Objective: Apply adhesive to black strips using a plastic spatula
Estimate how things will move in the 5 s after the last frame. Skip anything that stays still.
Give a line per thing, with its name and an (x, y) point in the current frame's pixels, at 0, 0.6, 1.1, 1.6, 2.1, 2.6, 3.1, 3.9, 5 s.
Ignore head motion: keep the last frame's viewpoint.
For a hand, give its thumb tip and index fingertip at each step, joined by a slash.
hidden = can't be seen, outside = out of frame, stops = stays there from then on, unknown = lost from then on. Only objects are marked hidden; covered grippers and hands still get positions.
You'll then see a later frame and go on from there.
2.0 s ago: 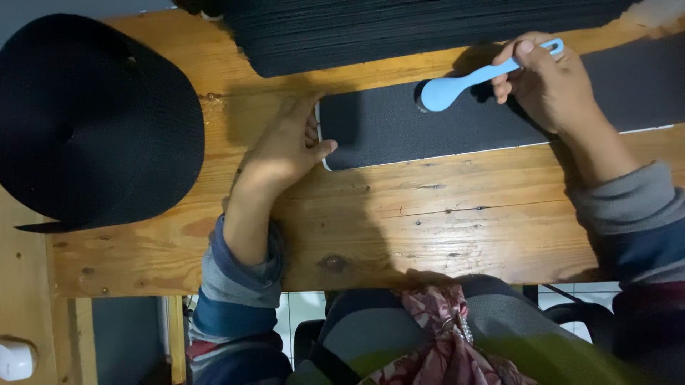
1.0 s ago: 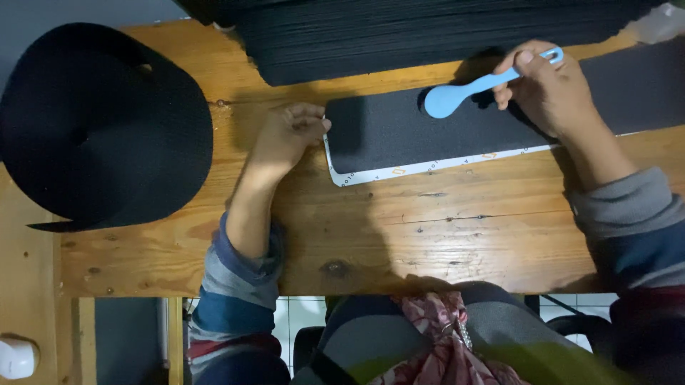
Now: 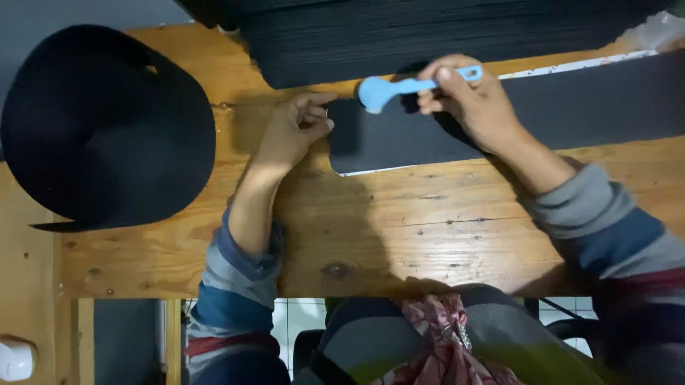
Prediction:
light blue plastic brush: (415, 86) (445, 109) (528, 94) (561, 90) (594, 86) (628, 82) (649, 67) (639, 74) (631, 77)
black fabric strip: (508, 118) (466, 120) (454, 118) (445, 124) (442, 124) (440, 122) (446, 115) (442, 115) (434, 117)
white printed backing strip: (535, 72) (535, 74) (461, 77) (455, 77) (454, 77) (455, 74) (464, 73) (378, 159) (306, 89)
left hand: (331, 122)/(335, 98) (279, 118)/(296, 86) (266, 109)/(285, 86) (262, 109)/(278, 84) (265, 116)/(276, 86) (266, 110)/(275, 87) (266, 110)/(267, 88) (275, 110)/(274, 88) (264, 111)/(269, 87)
right hand: (439, 73)/(425, 78) (467, 85)/(450, 100) (556, 66)/(540, 86) (596, 56)/(576, 77) outside/(674, 48) (585, 105)/(599, 80) (594, 89)/(623, 58) (591, 85)/(620, 83) (584, 93)/(606, 102)

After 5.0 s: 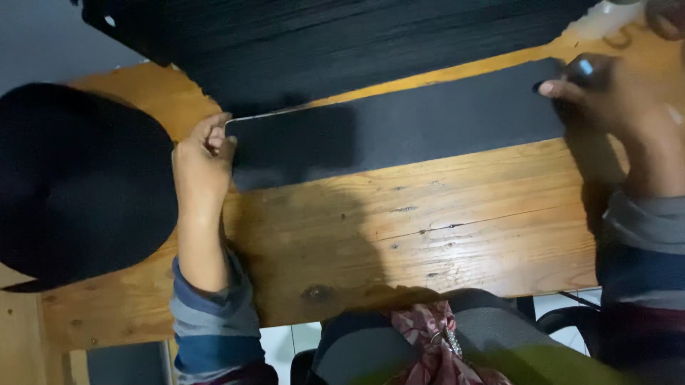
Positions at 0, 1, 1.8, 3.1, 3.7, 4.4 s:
light blue plastic brush: (585, 67) (560, 82) (558, 85) stops
black fabric strip: (398, 127) (374, 132) (361, 135) (363, 142) stops
white printed backing strip: (268, 114) (426, 165) (286, 181) (480, 157) stops
left hand: (228, 141)/(230, 117) (413, 196)/(407, 126) (417, 169)/(413, 121) (448, 158)/(461, 110) (452, 160)/(457, 112) (455, 165)/(455, 119)
right hand: (543, 87)/(566, 93) (521, 100)/(563, 108) (528, 97)/(530, 92) (526, 97)/(547, 94) (529, 95)/(545, 95) (525, 102)/(541, 90)

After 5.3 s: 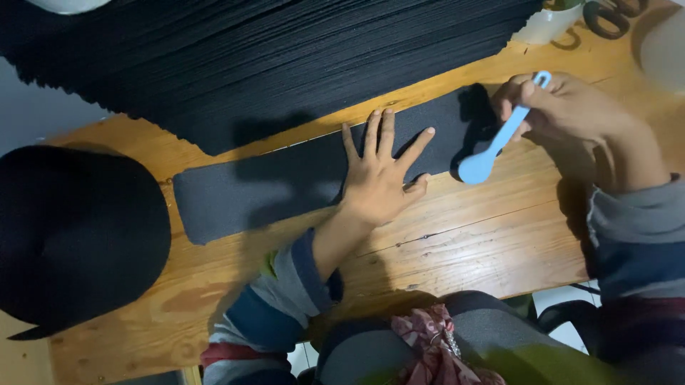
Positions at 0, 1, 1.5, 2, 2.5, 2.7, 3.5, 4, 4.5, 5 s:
light blue plastic brush: (506, 130) (525, 64) (532, 104) (515, 101) (501, 74) (491, 119) (474, 107) (505, 71) (535, 59) (515, 86)
white printed backing strip: hidden (297, 144) (296, 145) (295, 145) (465, 168) (421, 182) (257, 232) stops
left hand: (425, 176)/(431, 129) (426, 176)/(432, 130) (425, 177)/(430, 132) (425, 176)/(431, 131) (426, 175)/(430, 131) (421, 177)/(431, 132) (419, 182)/(400, 122) stops
right hand: (521, 89)/(502, 120) (561, 26)/(547, 47) (542, 60)/(541, 85) (532, 58)/(529, 86) (523, 46)/(519, 66) (503, 87)/(501, 103) (496, 84)/(485, 98) (535, 51)/(532, 63) (569, 40)/(559, 47) (544, 59)/(528, 73)

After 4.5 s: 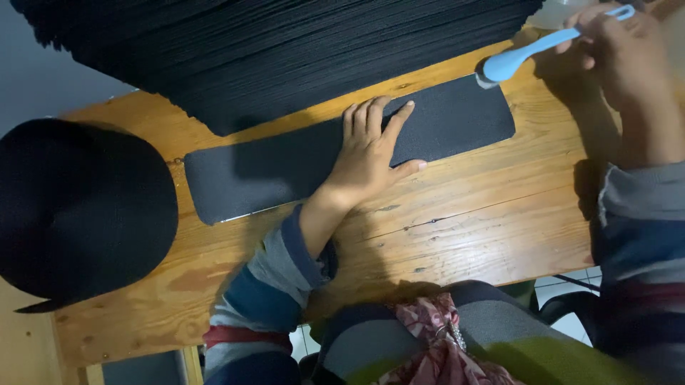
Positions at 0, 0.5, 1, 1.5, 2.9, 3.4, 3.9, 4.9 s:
light blue plastic brush: (548, 43) (526, 70) (549, 87) (478, 70) (521, 65) (551, 78) (496, 72) (525, 49)
black fabric strip: (349, 151) (348, 152) (346, 151) (348, 151) (349, 150) (348, 149) (361, 145) (370, 142)
left hand: (427, 164)/(410, 105) (427, 164)/(410, 105) (425, 164)/(409, 104) (427, 161)/(410, 104) (412, 167)/(411, 109) (411, 168)/(411, 109) (423, 159)/(421, 106) (433, 161)/(425, 95)
right hand: (583, 23)/(573, 30) (558, 41)/(540, 56) (564, 56)/(559, 72) (500, 49)/(489, 61) (549, 49)/(536, 62) (575, 41)/(563, 70) (520, 47)/(508, 65) (556, 20)/(547, 35)

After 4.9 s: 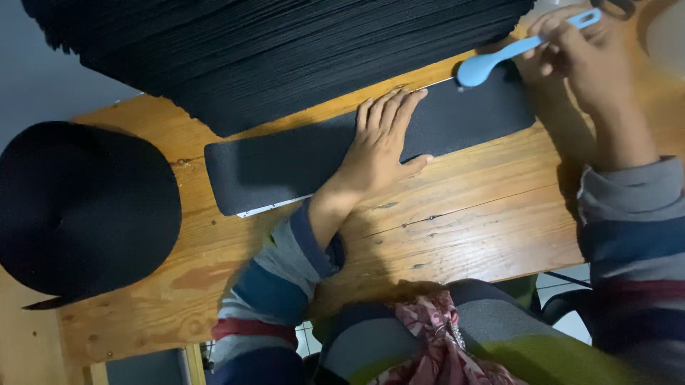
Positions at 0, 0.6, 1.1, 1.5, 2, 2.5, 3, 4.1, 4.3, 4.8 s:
light blue plastic brush: (520, 48) (502, 85) (513, 109) (520, 67) (526, 44) (509, 58) (499, 51) (447, 68) (478, 51) (472, 62)
black fabric strip: (369, 141) (370, 144) (369, 144) (369, 145) (369, 145) (383, 138) (388, 130) stops
left hand: (432, 159)/(423, 93) (432, 158)/(423, 92) (432, 158)/(425, 92) (433, 157)/(425, 92) (431, 158)/(423, 91) (446, 153)/(437, 75) (427, 162)/(403, 81) (373, 175)/(362, 122) stops
right hand: (549, 20)/(541, 34) (528, 61)/(507, 73) (519, 84)/(514, 105) (541, 38)/(527, 56) (558, 17)/(542, 29) (540, 33)/(530, 44) (533, 34)/(519, 36) (473, 42)/(467, 50) (503, 31)/(492, 36) (500, 34)/(484, 48)

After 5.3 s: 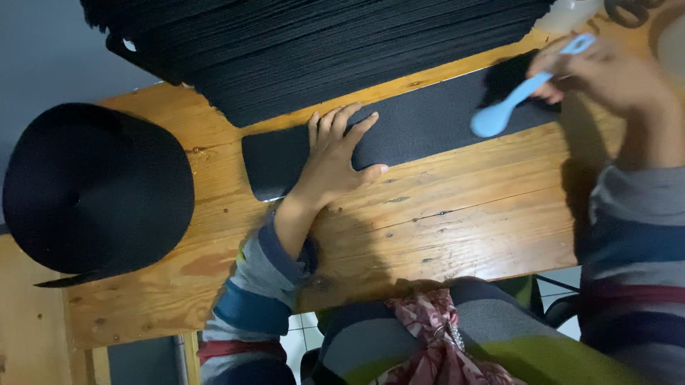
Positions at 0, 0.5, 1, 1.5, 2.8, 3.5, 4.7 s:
light blue plastic brush: (527, 89) (595, 74) (483, 83) (513, 51) (454, 82) (503, 56) (479, 61)
black fabric strip: (400, 128) (397, 130) (398, 128) (401, 129) (423, 119) (416, 122) (429, 117)
white printed backing strip: (271, 200) (270, 201) (272, 200) (422, 86) (287, 195) (416, 87) (369, 168)
left hand: (385, 170)/(376, 117) (386, 170)/(377, 118) (386, 169)/(376, 117) (384, 168)/(375, 116) (405, 162)/(392, 108) (408, 160)/(385, 96) (342, 181)/(317, 117)
right hand: (542, 64)/(538, 90) (613, 45)/(607, 67) (505, 61)/(489, 71) (541, 28)/(525, 41) (470, 59)/(458, 71) (533, 38)/(527, 42) (510, 51)/(496, 56)

